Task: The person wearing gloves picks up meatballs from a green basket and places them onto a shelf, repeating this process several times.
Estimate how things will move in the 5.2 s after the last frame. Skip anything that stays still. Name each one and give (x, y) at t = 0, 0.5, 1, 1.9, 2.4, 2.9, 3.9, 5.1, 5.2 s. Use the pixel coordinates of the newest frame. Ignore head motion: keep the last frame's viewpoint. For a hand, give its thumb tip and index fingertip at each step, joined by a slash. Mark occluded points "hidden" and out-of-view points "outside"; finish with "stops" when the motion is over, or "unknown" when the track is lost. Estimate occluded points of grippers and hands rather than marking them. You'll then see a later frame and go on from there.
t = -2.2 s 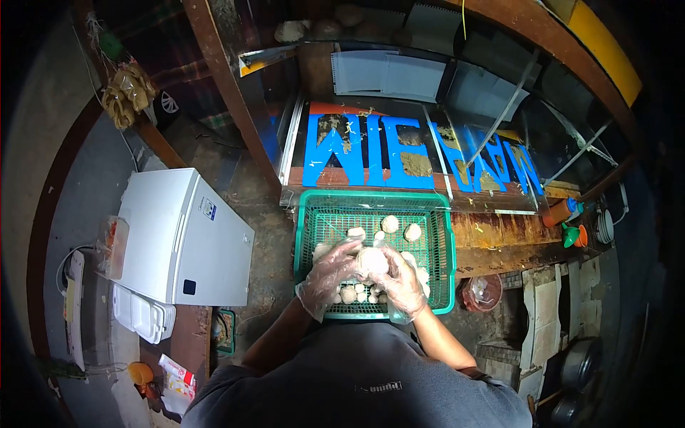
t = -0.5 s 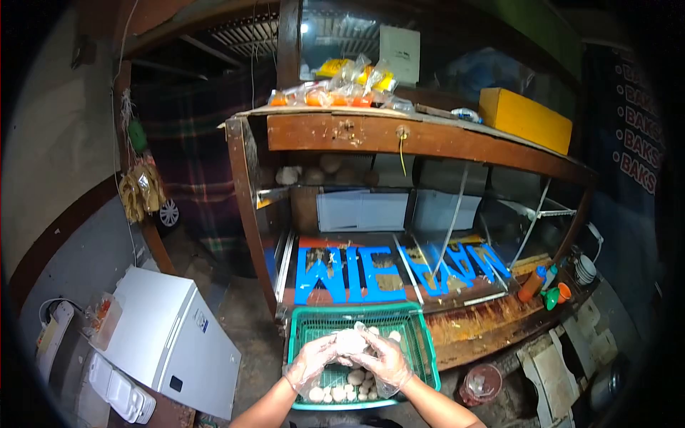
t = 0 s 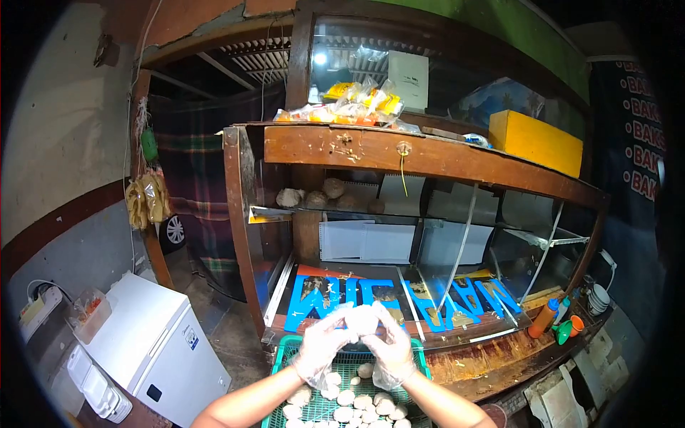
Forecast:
large round meatball: (362, 320) (376, 246) (375, 209) stops
left hand: (353, 334)/(351, 310) (371, 258)/(366, 242) (370, 213)/(366, 204) (373, 231)/(362, 214) (349, 314)/(343, 281) (307, 379)/(307, 360) (303, 390)/(306, 373) outside/(376, 421) outside/(375, 421)
right hand: (364, 339)/(374, 308) (378, 262)/(387, 240) (381, 213)/(387, 198) (390, 235)/(394, 220) (386, 308)/(394, 284) (366, 382)/(371, 371) (388, 413)/(388, 394) outside/(388, 420) outside/(386, 420)

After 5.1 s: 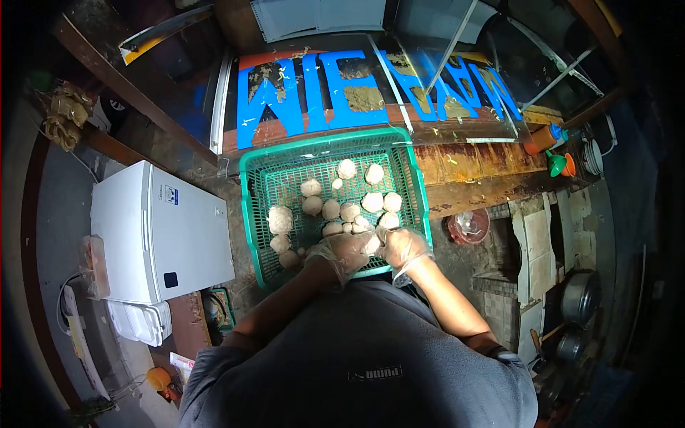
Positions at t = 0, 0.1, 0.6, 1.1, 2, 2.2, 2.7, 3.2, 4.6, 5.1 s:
large pale meatball: (370, 244) (370, 243) (367, 241) (350, 228) (306, 236) (299, 242) (293, 246) (292, 241) (306, 234) (305, 232)
left hand: (364, 255)/(367, 240) (367, 255)/(366, 239) (365, 245)/(367, 228) (330, 236)/(336, 223) (282, 245)/(294, 225) (276, 253)/(286, 228) (275, 255)/(280, 229) (271, 243)/(295, 229) (282, 240)/(295, 226) (283, 241)/(295, 225)
right hand: (377, 251)/(380, 237) (375, 249)/(378, 235) (364, 248)/(364, 232) (345, 247)/(345, 217) (314, 257)/(310, 216) (305, 265)/(304, 223) (307, 259)/(302, 234) (299, 260)/(306, 227) (311, 249)/(314, 216) (311, 249)/(313, 215)

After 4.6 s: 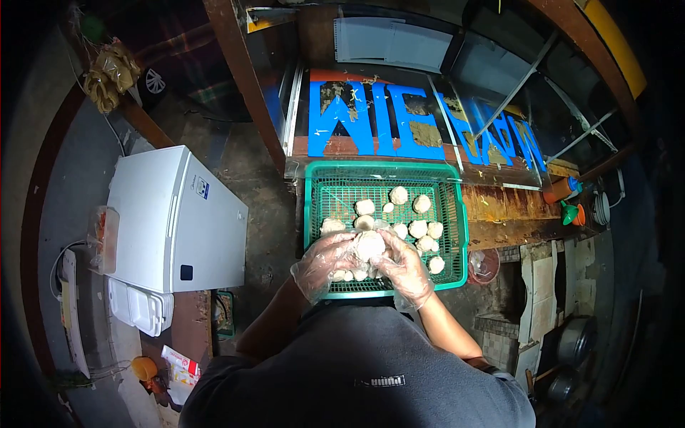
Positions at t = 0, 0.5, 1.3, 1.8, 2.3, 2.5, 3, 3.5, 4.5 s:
large pale meatball: (369, 246) (369, 245) (369, 244) (370, 244) (369, 244) (370, 245) (375, 245) (398, 241) (409, 239)
left hand: (346, 249)/(356, 239) (345, 250)/(355, 237) (351, 248)/(357, 236) (347, 249)/(358, 238) (354, 247)/(361, 235) (351, 244)/(362, 238) (356, 244)/(366, 236) (381, 242)/(387, 232) (395, 244)/(395, 226)
right hand: (372, 261)/(378, 231) (372, 261)/(377, 230) (373, 259)/(377, 229) (374, 257)/(377, 230) (373, 260)/(378, 231) (372, 262)/(379, 233) (377, 263)/(382, 231) (399, 257)/(398, 221) (411, 258)/(412, 223)

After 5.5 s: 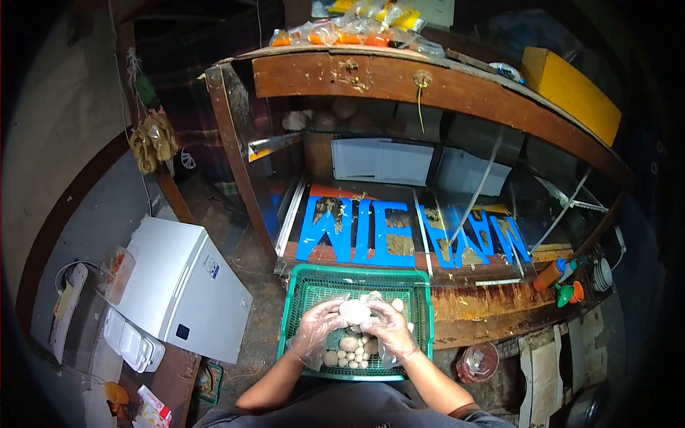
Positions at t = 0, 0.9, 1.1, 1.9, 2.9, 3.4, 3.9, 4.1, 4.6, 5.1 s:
large pale meatball: (354, 312) (332, 213) (322, 180) (315, 104) hidden hidden hidden hidden hidden hidden
large lumpy meatball: (311, 322) (311, 322) (311, 322) (311, 322) (311, 322) (311, 322) (311, 322) (311, 322) (326, 321) (334, 321)
left hand: (343, 320)/(344, 302) (324, 229)/(317, 205) (314, 193)/(309, 176) (316, 112)/(313, 102) (308, 249)/(306, 223) (292, 303)/(289, 285) (303, 335)/(296, 321) (300, 337)/(299, 335) (315, 327)/(316, 323) (323, 325)/(324, 314)
right hand: (364, 325)/(366, 302) (334, 232)/(344, 202) (324, 198)/(331, 172) (316, 110)/(322, 93) (356, 239)/(357, 206) (356, 312)/(359, 289) (328, 336)/(325, 310) (322, 336)/(320, 311) (320, 335)/(324, 309) (326, 331)/(333, 306)

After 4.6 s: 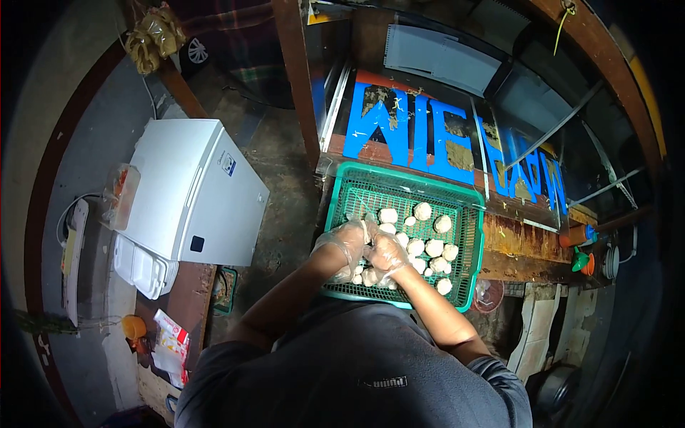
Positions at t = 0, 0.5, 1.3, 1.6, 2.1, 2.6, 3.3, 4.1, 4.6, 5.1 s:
large lumpy meatball: (365, 230) (374, 231) (399, 230) (406, 240) (416, 254) (413, 254) (395, 252) (382, 257) (387, 254) (395, 257)
left hand: (358, 241)/(358, 235) (366, 238)/(366, 224) (385, 227)/(391, 212) (401, 243)/(406, 218) (414, 265)/(420, 240) (411, 267)/(414, 243) (388, 262)/(395, 237) (366, 248)/(379, 244) (374, 262)/(382, 232) (383, 265)/(390, 236)
right hand: (362, 249)/(368, 218) (370, 245)/(380, 216) (401, 249)/(409, 212) (419, 258)/(422, 226) (439, 255)/(430, 241) (437, 254)/(429, 241) (412, 253)/(409, 237) (384, 278)/(397, 246) (385, 278)/(405, 246) (391, 279)/(407, 248)

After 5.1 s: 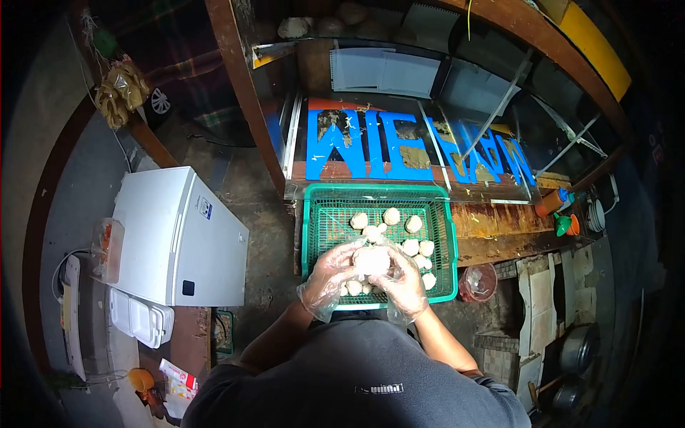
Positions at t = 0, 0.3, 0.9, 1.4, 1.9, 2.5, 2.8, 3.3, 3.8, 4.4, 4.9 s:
large lumpy meatball: (371, 261) (376, 260) (393, 252) (396, 256) (376, 248) (356, 242) (364, 212) (403, 125) (407, 56) (408, 35) (414, 40)
left hand: (359, 269)/(361, 242) (362, 267)/(364, 244) (380, 263)/(379, 241) (380, 265)/(385, 248) (356, 258)/(361, 240) (333, 247)/(339, 229) (346, 223)/(350, 198) (387, 135)/(381, 114) (403, 64)/(393, 47) (409, 45)/(400, 32) (412, 54)/(400, 31)
right hand: (370, 280)/(379, 249) (378, 277)/(385, 247) (392, 268)/(399, 240) (395, 273)/(402, 245) (382, 261)/(386, 232) (357, 264)/(369, 228) (366, 236)/(380, 201) (405, 148)/(418, 116) (407, 71)/(422, 48) (408, 43)/(416, 31) (426, 61)/(429, 43)

